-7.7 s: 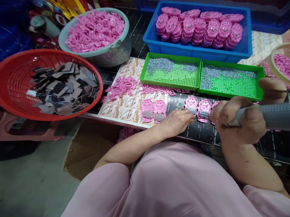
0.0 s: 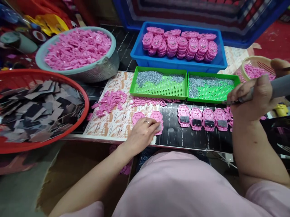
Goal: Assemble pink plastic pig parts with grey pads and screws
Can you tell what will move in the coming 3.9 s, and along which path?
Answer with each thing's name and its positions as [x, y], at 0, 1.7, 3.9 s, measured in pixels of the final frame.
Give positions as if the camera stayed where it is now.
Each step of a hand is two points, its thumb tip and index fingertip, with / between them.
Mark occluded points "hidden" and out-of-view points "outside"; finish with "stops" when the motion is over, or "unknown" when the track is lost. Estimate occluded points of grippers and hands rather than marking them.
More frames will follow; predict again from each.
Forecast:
grey electric screwdriver: [272, 90] [215, 110] hidden
pink plastic pig part with grey pad: [157, 122] [175, 118] [175, 117]
left hand: [159, 128]/[161, 124] [176, 125]/[176, 122] [178, 124]/[176, 120]
right hand: [259, 77]/[264, 70] [201, 102]/[199, 119] unknown

